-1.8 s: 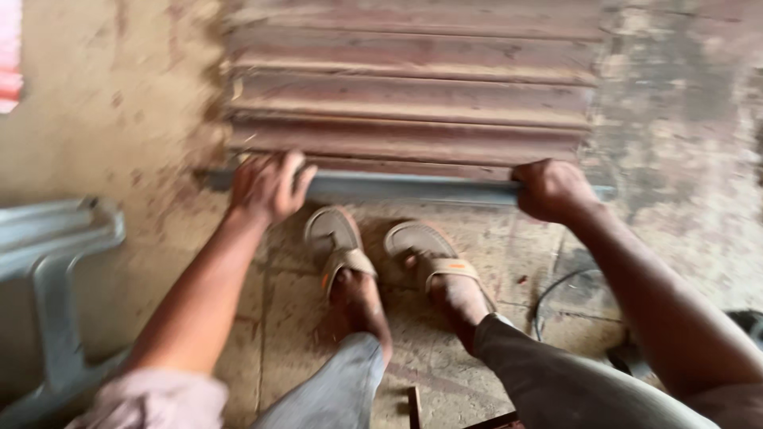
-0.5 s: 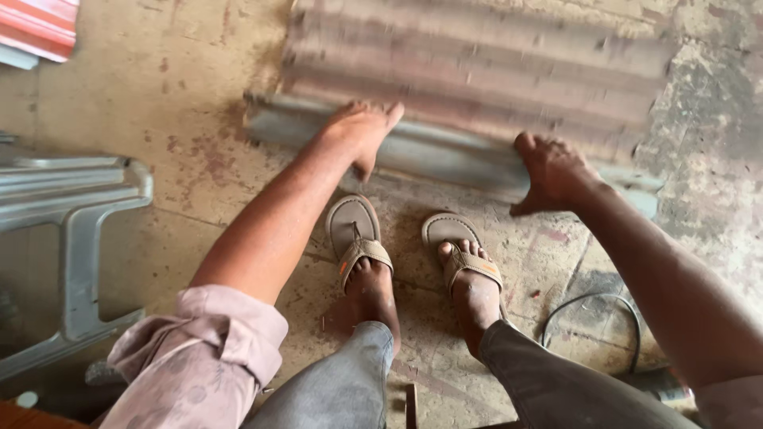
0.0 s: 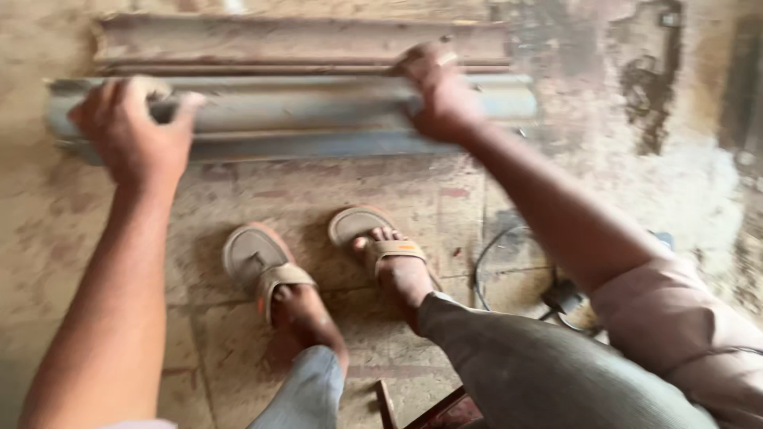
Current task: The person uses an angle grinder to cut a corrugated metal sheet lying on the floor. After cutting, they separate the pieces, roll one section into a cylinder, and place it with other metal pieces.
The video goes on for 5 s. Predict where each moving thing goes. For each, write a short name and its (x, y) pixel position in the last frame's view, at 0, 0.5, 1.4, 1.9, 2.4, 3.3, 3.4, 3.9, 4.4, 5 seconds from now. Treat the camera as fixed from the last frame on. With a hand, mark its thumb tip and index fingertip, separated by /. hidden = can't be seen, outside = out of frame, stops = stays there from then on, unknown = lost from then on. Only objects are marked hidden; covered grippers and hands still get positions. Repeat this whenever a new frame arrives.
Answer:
slatted corrugated metal sheet: (298, 98) (282, 67) (320, 122) (306, 122) (260, 36) (418, 225) (423, 249) (342, 284) (302, 223) (483, 78)
left hand: (200, 108)/(173, 97) (209, 131)/(176, 143) (231, 111)/(215, 137) (225, 93)/(219, 100) outside unknown
right hand: (391, 123)/(390, 71) (381, 101)/outside (391, 165)/(372, 86) (390, 165)/(354, 78) (319, 159)/outside (363, 303)/outside (336, 301)/outside unknown

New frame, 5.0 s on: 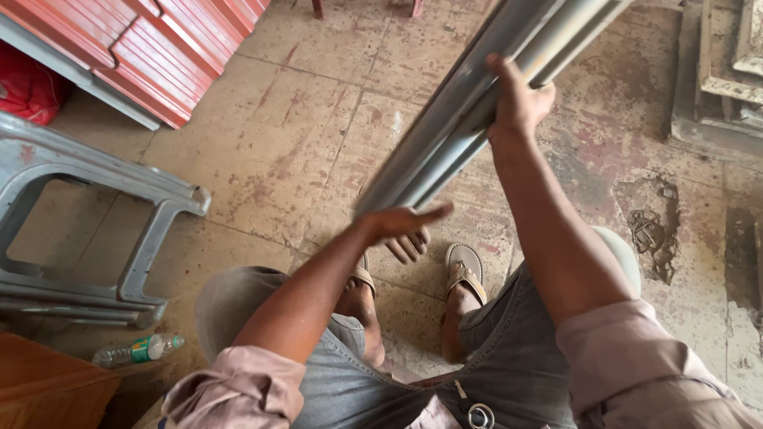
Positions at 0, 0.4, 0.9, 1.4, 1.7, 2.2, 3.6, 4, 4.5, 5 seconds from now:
slatted corrugated metal sheet: (489, 95) (421, 71) (417, 107) (467, 88) (460, 84) (478, 100) (453, 95) (463, 83) (456, 115) (445, 98)
left hand: (440, 205)/(419, 235) (345, 94)/(349, 86) (407, 87)/(329, 62) (477, 105)/(430, 48) (454, 119)/(428, 51) (447, 90)/(454, 53) (461, 123)/(422, 48) (509, 93)/(446, 30) (493, 130)/(430, 72) (481, 130)/(400, 51)
right hand: (495, 58)/(524, 58) (543, 46)/(518, 58) (468, 113)/(416, 133) (517, 70)/(531, 52) (465, 130)/(521, 28) (486, 90)/(544, 35) (437, 118)/(492, 70) (458, 86)/(512, 47) (448, 132)/(504, 91) (426, 145)/(484, 91)

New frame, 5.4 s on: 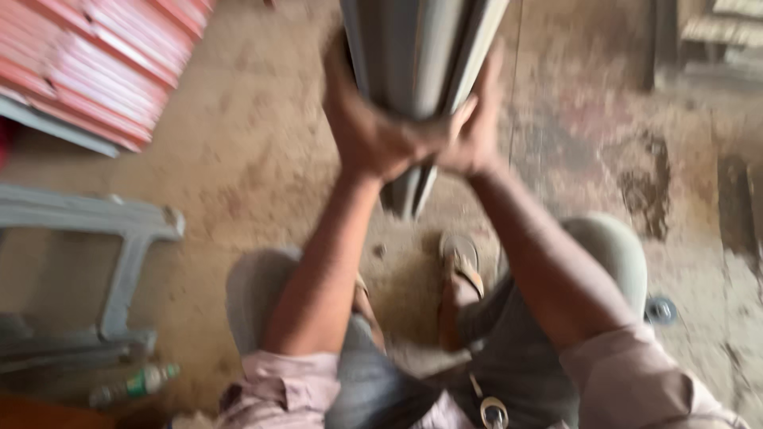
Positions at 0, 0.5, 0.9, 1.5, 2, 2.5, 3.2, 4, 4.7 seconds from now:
slatted corrugated metal sheet: (414, 83) (431, 85) (351, 68) (412, 98) (423, 74) (421, 87) (408, 85) (390, 84) (398, 115)
left hand: (461, 104)/(370, 27) (464, 102)/(403, 42) (475, 112)/(421, 55) (416, 119)/(388, 86) (449, 127)/(409, 26) (438, 134)/(391, 24) (425, 113)/(387, 30) (422, 109)/(355, 21) (425, 143)/(351, 54)
right hand: (404, 122)/(465, 39) (426, 103)/(488, 53) (402, 118)/(452, 63) (406, 125)/(450, 70) (400, 145)/(460, 89) (400, 154)/(429, 53) (394, 140)/(443, 36) (394, 142)/(448, 63) (412, 162)/(438, 41)

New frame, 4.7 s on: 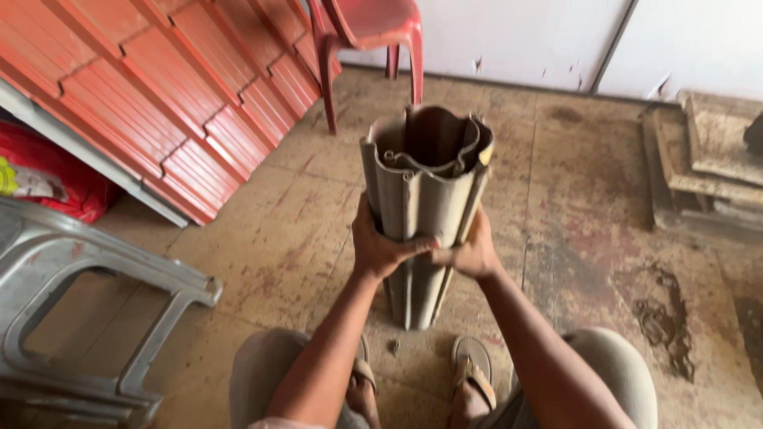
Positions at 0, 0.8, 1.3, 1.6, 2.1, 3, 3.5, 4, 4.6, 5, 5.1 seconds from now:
slatted corrugated metal sheet: (422, 220) (433, 204) (425, 202) (429, 193) (422, 194) (415, 204) (423, 209) (429, 210) (509, 167) (431, 169) (397, 177)
left hand: (440, 240)/(393, 179) (454, 237)/(383, 159) (452, 222)/(383, 155) (448, 222)/(385, 152) (442, 218)/(372, 150) (433, 227)/(393, 179) (433, 219)/(396, 170) (434, 220)/(418, 178) (357, 232)/(355, 237) (326, 194)/(341, 165) (323, 187)/(331, 161)
right hand: (429, 255)/(455, 177) (424, 225)/(469, 179) (416, 228)/(458, 182) (413, 229)/(461, 184) (405, 231)/(457, 196) (420, 247)/(426, 201) (420, 236)/(433, 194) (427, 232)/(434, 209) (565, 150)/(547, 139) (557, 171)/(523, 154) (530, 192)/(487, 177)

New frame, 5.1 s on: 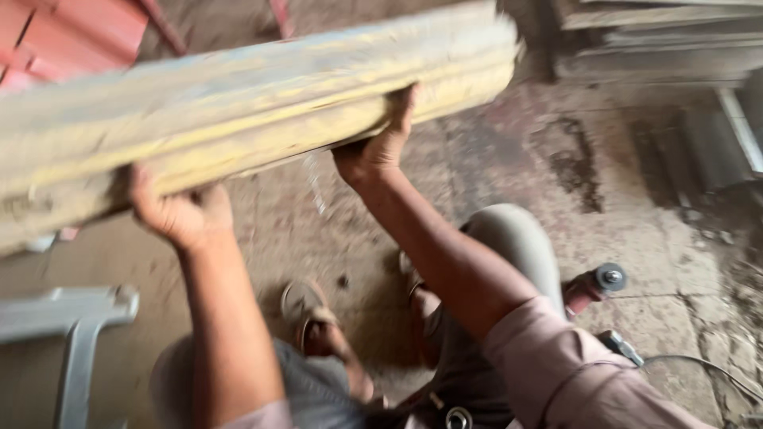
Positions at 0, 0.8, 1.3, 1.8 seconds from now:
slatted corrugated metal sheet: (250, 119) (247, 125) (271, 135) (288, 152)
left hand: (148, 169)/(149, 124) (283, 140)/(200, 121) (303, 161)/(221, 144) (322, 176)/(241, 149)
right hand: (418, 90)/(369, 80) (318, 127)/(329, 90) (293, 208)/(300, 77) (310, 208)/(318, 110)

